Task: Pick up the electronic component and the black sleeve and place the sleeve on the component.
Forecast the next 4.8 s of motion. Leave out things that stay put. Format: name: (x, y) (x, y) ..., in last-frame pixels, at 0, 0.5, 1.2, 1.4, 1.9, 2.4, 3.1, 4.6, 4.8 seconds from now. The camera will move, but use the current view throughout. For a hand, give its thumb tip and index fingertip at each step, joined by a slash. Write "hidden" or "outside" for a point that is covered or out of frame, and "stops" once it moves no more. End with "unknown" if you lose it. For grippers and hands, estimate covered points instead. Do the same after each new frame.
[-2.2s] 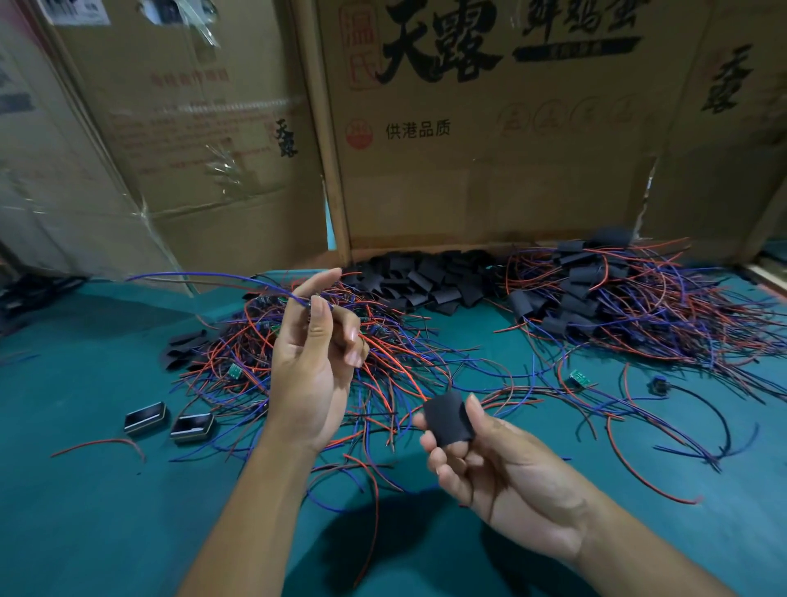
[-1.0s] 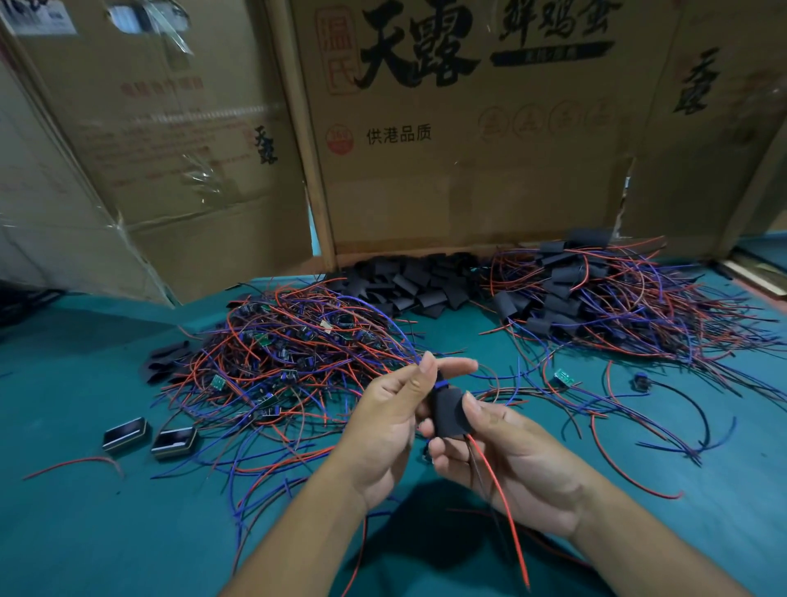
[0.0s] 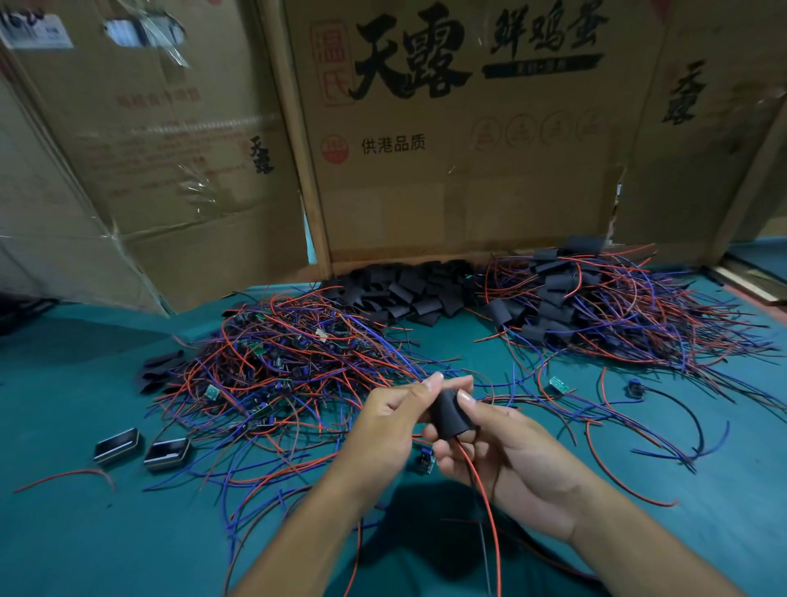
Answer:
black sleeve: hidden hidden hidden hidden (417, 305) (436, 383) (469, 373) (422, 424) (419, 426)
small circuit board with red and blue wires: hidden hidden hidden hidden hidden hidden (301, 344) (280, 355) (280, 355)
left hand: (440, 375)/(472, 381) (444, 388)/(467, 405) (414, 382)/(400, 407) (414, 384)/(399, 412) (412, 386)/(399, 378) (451, 403)/(427, 349) (312, 340)/(306, 338) (274, 337)/(287, 349) (275, 334)/(285, 346)
right hand: (456, 396)/(423, 413) (445, 419)/(429, 425) (532, 224)/(546, 208) (437, 295)/(441, 299) (413, 298)/(424, 307) (451, 376)/(444, 362) (470, 373)/(453, 375) (411, 444)/(415, 420) (409, 445)/(408, 410)

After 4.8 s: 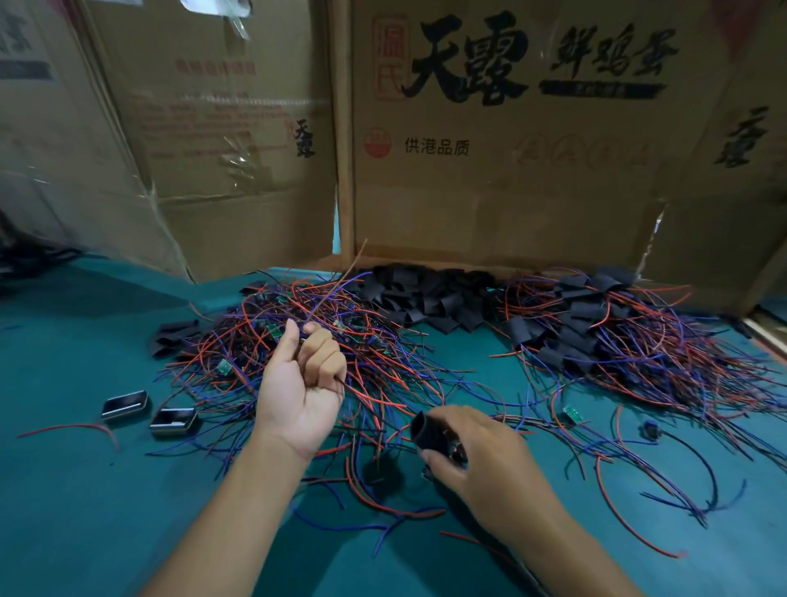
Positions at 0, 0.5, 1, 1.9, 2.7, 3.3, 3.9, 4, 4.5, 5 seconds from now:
black sleeve: (430, 434) (425, 436) (429, 435) (456, 400) (467, 392) (469, 389) (465, 391) (465, 392) (465, 406) (558, 274)
small circuit board with red and blue wires: (301, 341) (309, 335) (310, 332) (415, 361) (438, 376) (439, 377) (453, 387) (458, 390) (463, 403) (558, 274)
left hand: (298, 319)/(308, 333) (307, 316)/(320, 333) (309, 312)/(321, 330) (409, 356)/(429, 341) (435, 379)/(425, 371) (429, 378)/(423, 374) (437, 389)/(439, 385) (438, 389)/(440, 386) (448, 393)/(448, 402) (429, 388)/(412, 411)
right hand: (418, 452)/(420, 416) (406, 452)/(423, 439) (409, 448)/(426, 425) (439, 411)/(447, 384) (456, 406)/(465, 367) (460, 406)/(466, 369) (460, 404)/(460, 373) (460, 403)/(457, 374) (452, 410)/(455, 400) (547, 275)/(560, 273)

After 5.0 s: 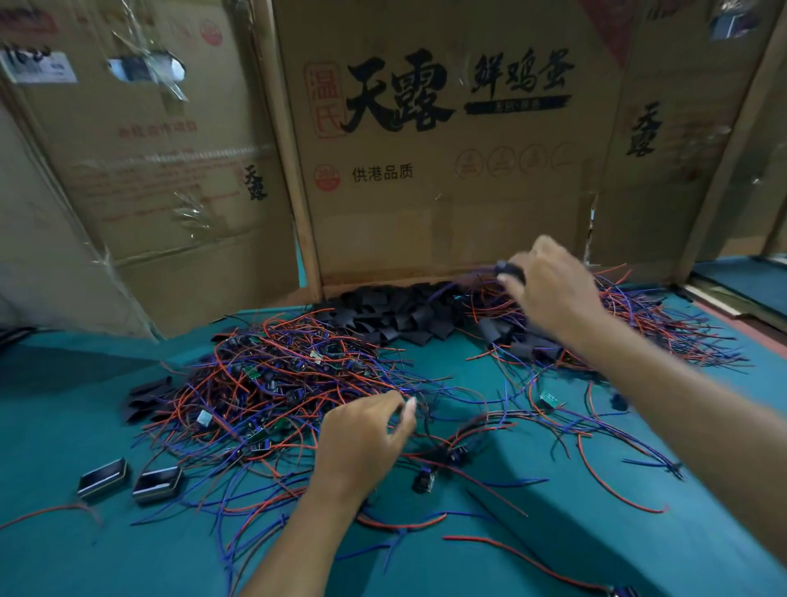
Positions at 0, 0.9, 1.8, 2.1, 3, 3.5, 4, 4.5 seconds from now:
black sleeve: hidden (408, 334) (457, 416) (465, 404) (466, 404) (466, 405) (475, 388) (476, 383)
small circuit board with red and blue wires: hidden hidden hidden (258, 430) (274, 376) (331, 338) (336, 351) (330, 360)
left hand: (410, 399)/(398, 425) (416, 400)/(389, 361) (454, 469)/(444, 376) (273, 434)/(260, 429) (289, 367)/(286, 364) (339, 349)/(333, 330) (353, 364)/(343, 342) (343, 372)/(336, 352)
right hand: (500, 275)/(512, 271) (421, 335)/(422, 347) (459, 404)/(435, 415) (465, 393)/(441, 407) (466, 393)/(441, 407) (465, 396)/(443, 406) (462, 397)/(466, 383) (463, 396)/(468, 369)

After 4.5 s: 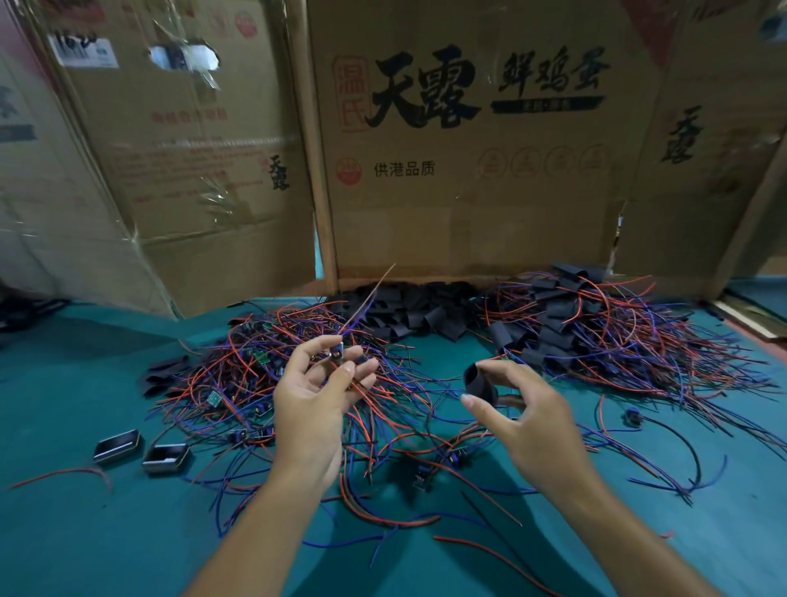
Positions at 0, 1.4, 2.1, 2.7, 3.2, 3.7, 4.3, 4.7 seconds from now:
black sleeve: (480, 386) (428, 441) (442, 425) (467, 397) (466, 399) (466, 400) (491, 346) hidden
small circuit board with red and blue wires: (334, 352) (315, 341) (340, 351) (433, 381) (434, 387) (449, 393) (489, 345) hidden
left hand: (347, 365)/(341, 344) (331, 350)/(314, 332) (357, 360)/(344, 342) (422, 385)/(447, 367) (416, 384)/(423, 366) (430, 389)/(442, 389) (390, 381)/(390, 365) (376, 387)/(367, 414)
right hand: (465, 399)/(472, 373) (402, 454)/(427, 438) (418, 439)/(437, 412) (445, 410)/(449, 380) (447, 414)/(447, 383) (446, 414)/(449, 379) (480, 351)/(480, 344) (480, 276)/(490, 272)

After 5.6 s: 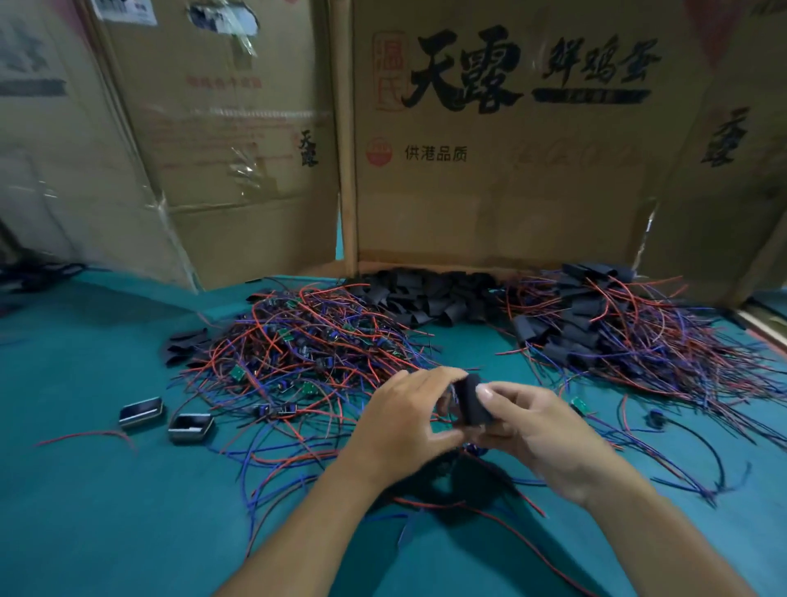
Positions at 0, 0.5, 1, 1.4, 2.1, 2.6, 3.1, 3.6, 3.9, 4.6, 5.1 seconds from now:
black sleeve: (471, 400) (484, 404) (485, 405) (502, 388) (507, 378) (483, 400) (487, 392) stops
small circuit board with red and blue wires: hidden (290, 404) (305, 403) (346, 354) (368, 327) (343, 315) (357, 321) (358, 322) (366, 324) (461, 371) (477, 380)
left hand: (478, 433)/(470, 377) (289, 406)/(282, 401) (313, 411)/(302, 408) (357, 362)/(358, 356) (383, 332)/(368, 319) (360, 316)/(342, 302) (375, 323)/(356, 310) (377, 325)/(357, 310) (384, 329)/(363, 312) (452, 370)/(459, 352) (466, 378)/(466, 363)
right hand: (476, 394)/(459, 406) (486, 400)/(471, 405) (486, 398)/(472, 407) (506, 381)/(486, 384) (503, 381)/(499, 366) (466, 415)/(479, 391) (467, 403)/(490, 386) (469, 401)/(493, 387) (473, 399)/(492, 381) (470, 402)/(475, 372) (471, 401)/(473, 365)

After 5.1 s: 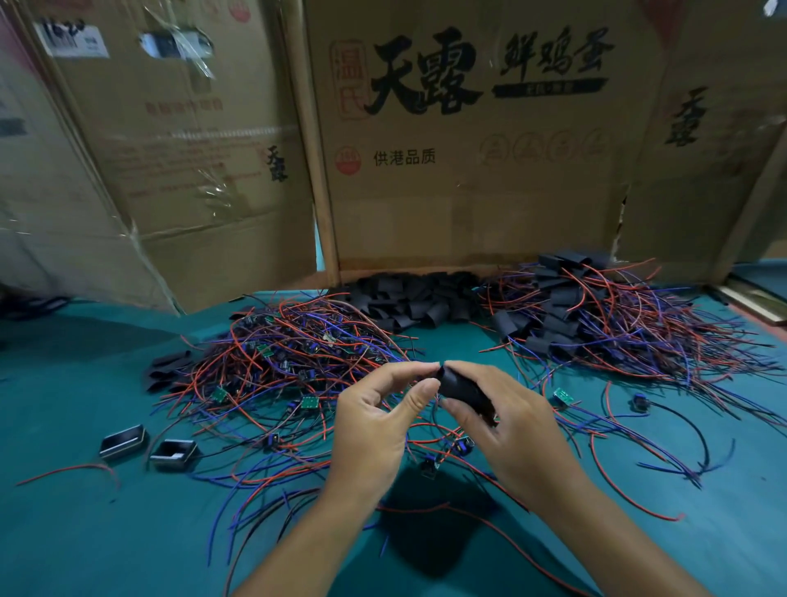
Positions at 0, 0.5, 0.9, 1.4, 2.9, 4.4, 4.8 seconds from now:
black sleeve: (464, 389) (468, 387) (456, 392) (580, 228) hidden hidden hidden
small circuit board with red and blue wires: (448, 380) (459, 382) (452, 389) (579, 227) hidden hidden hidden
left hand: (436, 379)/(435, 364) (431, 372)/(451, 366) (426, 369)/(454, 370) (418, 383)/(419, 367) (422, 419)/(389, 437) (356, 357)/(372, 358) (364, 357)/(377, 359)
right hand: (445, 402)/(444, 365) (453, 390)/(450, 368) (442, 405)/(438, 377) (572, 226)/(570, 220) (358, 351)/(375, 347) (419, 318)/(426, 292) (429, 326)/(435, 303)

